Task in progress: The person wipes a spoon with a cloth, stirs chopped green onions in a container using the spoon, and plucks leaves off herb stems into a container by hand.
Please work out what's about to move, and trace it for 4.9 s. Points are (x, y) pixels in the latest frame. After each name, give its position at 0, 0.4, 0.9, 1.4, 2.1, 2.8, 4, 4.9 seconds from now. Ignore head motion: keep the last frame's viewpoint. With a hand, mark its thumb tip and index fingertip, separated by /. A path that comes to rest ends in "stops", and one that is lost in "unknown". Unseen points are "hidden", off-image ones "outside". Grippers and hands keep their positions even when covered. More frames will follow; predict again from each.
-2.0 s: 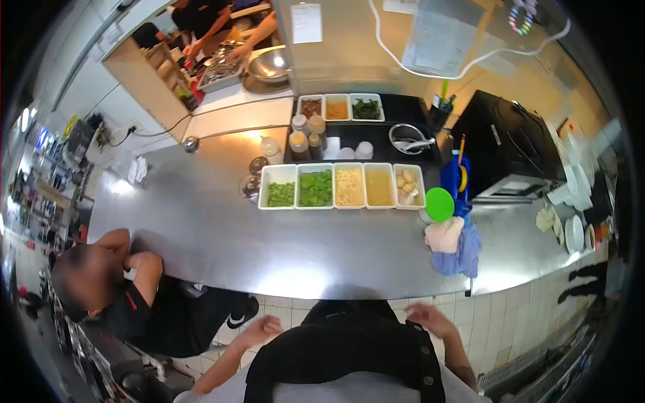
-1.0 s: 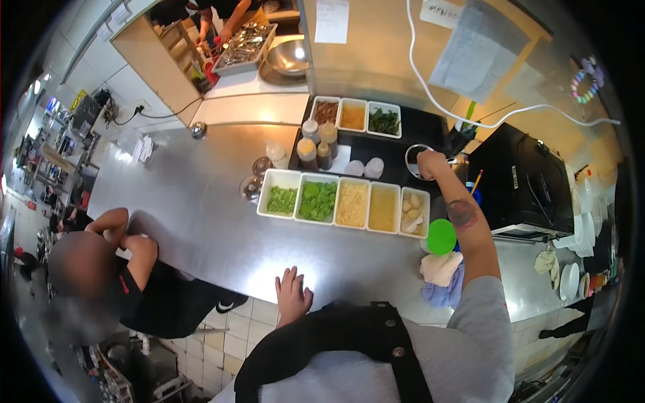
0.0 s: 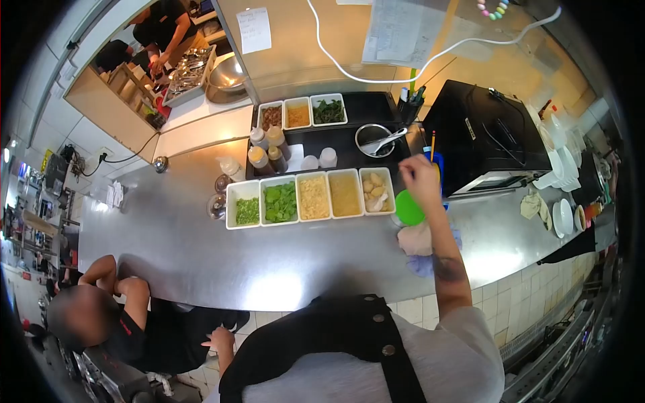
small metal spoon: hidden hidden (393, 142) (321, 249) (333, 251) hidden hidden (330, 241)
pale pink cloth: (414, 240) (414, 240) (414, 240) (414, 240) (422, 244) (354, 243) (374, 261) (416, 253)
left hand: (226, 331)/(217, 328) (248, 331)/(225, 313) (244, 298)/(224, 288) (326, 254)/(341, 266) (326, 259)/(330, 277) (356, 267)/(351, 289) (363, 279)/(350, 298) (334, 258)/(352, 257)
right hand: (404, 169)/(405, 165) (382, 157)/(381, 153) (404, 148)/(406, 152) (345, 288)/(339, 282) (440, 249)/(441, 246) (371, 256)/(372, 250) (376, 255)/(383, 245) (338, 270)/(331, 272)

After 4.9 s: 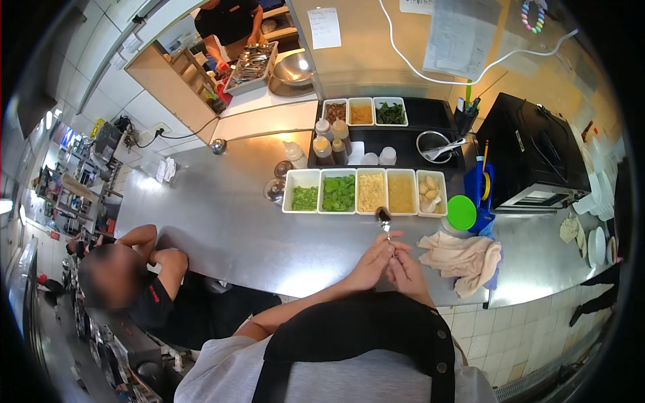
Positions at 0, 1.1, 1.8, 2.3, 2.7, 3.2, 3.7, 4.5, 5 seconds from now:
small metal spoon: (387, 230) hidden (359, 256) (363, 255) (373, 253) (363, 253) (368, 247) (375, 253) (380, 239)
white container of chopped green onions: (302, 192) (326, 262) (356, 261) (356, 260) (359, 259) (358, 259) (364, 257) (363, 250) (366, 246)
left hand: (389, 246)/(406, 249) (325, 293)/(322, 286) (343, 289)/(345, 282) (336, 277)/(341, 273) (337, 278)/(338, 272) (333, 273)/(334, 266) (346, 255)/(344, 250) (341, 249)/(335, 256) (341, 249)/(335, 256)
right hand: (391, 259)/(383, 261) (353, 278)/(353, 277) (366, 261)/(364, 257) (372, 257)/(367, 256) (380, 254)/(379, 256) (372, 257)/(368, 253) (377, 256)/(371, 250) (384, 260)/(380, 255) (393, 251)/(389, 245)

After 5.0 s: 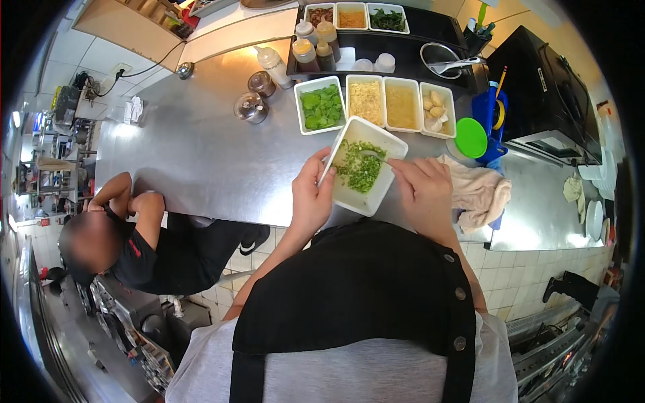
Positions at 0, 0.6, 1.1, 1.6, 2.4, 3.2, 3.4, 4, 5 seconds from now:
small metal spoon: (382, 159) (391, 156) (381, 184) (391, 178) (377, 184) (381, 170) (371, 188) (391, 173) (384, 187)
white container of chopped green onions: (362, 166) (363, 163) (364, 165) (371, 181) stops
left hand: (331, 170)/(323, 180) (330, 168)/(324, 179) (333, 168)/(325, 180) (348, 180)/(348, 177) (346, 186)/(341, 183) (346, 189)/(340, 183) (346, 188)/(340, 183) (346, 191)/(339, 187) (346, 191)/(340, 189)
right hand: (399, 176)/(394, 167) (410, 173)/(405, 164) (398, 189)/(394, 186) (400, 178)/(400, 181) (384, 182)/(387, 182) (389, 173)/(390, 174) (384, 181)/(387, 182) (401, 176)/(402, 177) (393, 184)/(394, 185)

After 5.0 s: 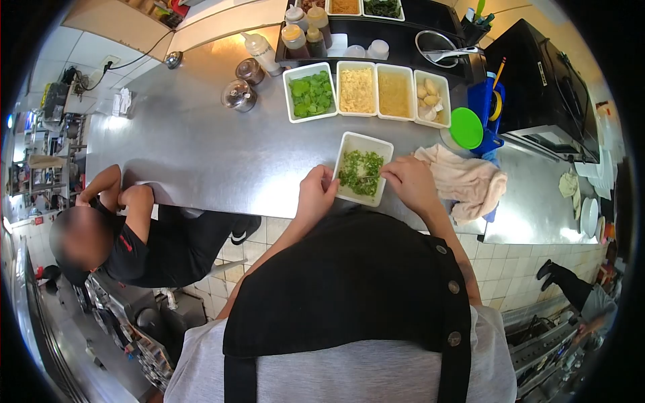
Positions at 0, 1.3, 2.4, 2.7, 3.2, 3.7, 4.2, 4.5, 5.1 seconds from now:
small metal spoon: (375, 177) (365, 173) (381, 169) (380, 164) (384, 158) (393, 159) (393, 159) (391, 164) (384, 165)
left hand: (336, 181)/(330, 179) (339, 183)/(332, 182) (338, 183)/(331, 182) (339, 184)/(331, 183) (356, 177)/(357, 171) (365, 167)/(363, 168) (365, 166)/(363, 167) (336, 172)/(334, 170) (291, 215)/(286, 212)
right hand: (384, 174)/(385, 175) (377, 175)/(378, 173) (387, 174)/(388, 176) (385, 170)/(386, 171) (392, 160)/(393, 162) (400, 164)/(402, 164) (405, 165)/(405, 164) (401, 168)/(402, 168) (393, 168)/(394, 169)

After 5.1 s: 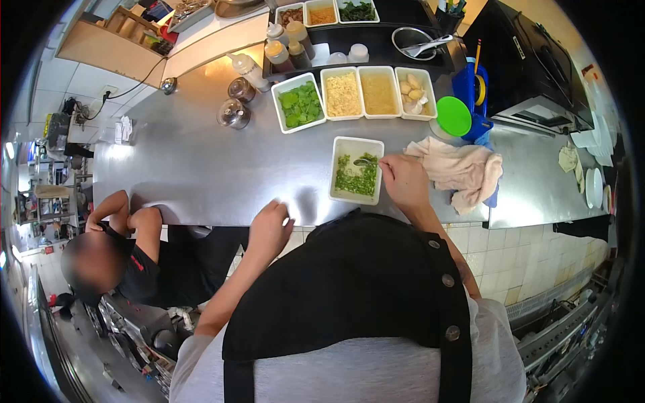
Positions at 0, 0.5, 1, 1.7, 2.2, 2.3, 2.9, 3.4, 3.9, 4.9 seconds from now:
small metal spoon: (374, 161) (391, 159) (391, 158) (385, 166) (363, 194) (368, 201) (379, 204) (377, 202) (354, 184) (323, 198)
white container of chopped green onions: (357, 171) (357, 171) (357, 171) (357, 171) (357, 171) (357, 171) (357, 171) (357, 171) (357, 171) (333, 182)
left hand: (291, 221)/(286, 218) (355, 168)/(353, 164) (358, 169)/(357, 169) (347, 187)/(346, 185) (320, 309)/(317, 306) (335, 312)/(332, 308) (353, 329)/(352, 325) (342, 343)/(338, 337) (267, 264)/(267, 268) (312, 191)/(312, 159)
right hand: (384, 163)/(384, 165) (403, 164)/(404, 164) (402, 164)/(403, 164) (403, 174)/(405, 173) (384, 194)/(383, 189) (387, 200)/(386, 195) (402, 203)/(401, 196) (394, 202)/(393, 197) (362, 187)/(365, 185) (326, 205)/(328, 202)

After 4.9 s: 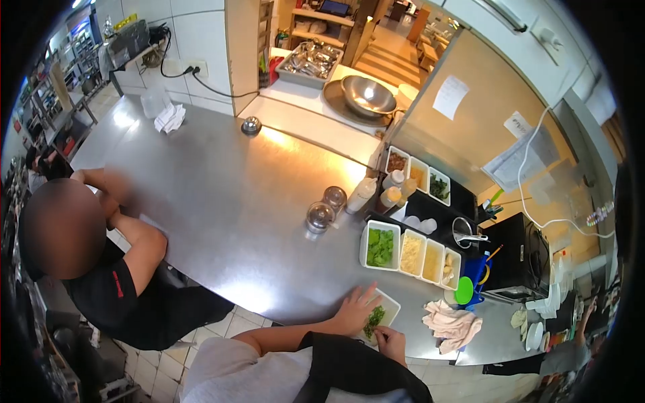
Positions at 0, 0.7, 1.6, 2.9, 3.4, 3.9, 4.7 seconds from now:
small metal spoon: (374, 327) (374, 322) (411, 318) (403, 308) (417, 308) (403, 320) (417, 320)
white container of chopped green onions: (376, 315) (371, 309) (376, 316) (382, 311) (388, 311) (389, 319) (394, 326)
left hand: (365, 319)/(381, 297) (357, 304)/(363, 280) (374, 308)/(376, 286) (378, 312)/(382, 284) (385, 311)/(378, 280) (387, 318)/(384, 287) (394, 325)/(389, 291)
right hand: (376, 333)/(376, 331) (375, 326)/(376, 326) (412, 332)/(414, 326) (402, 326)/(405, 315) (417, 331)/(419, 322) (410, 334)/(411, 327) (419, 338)/(421, 331)

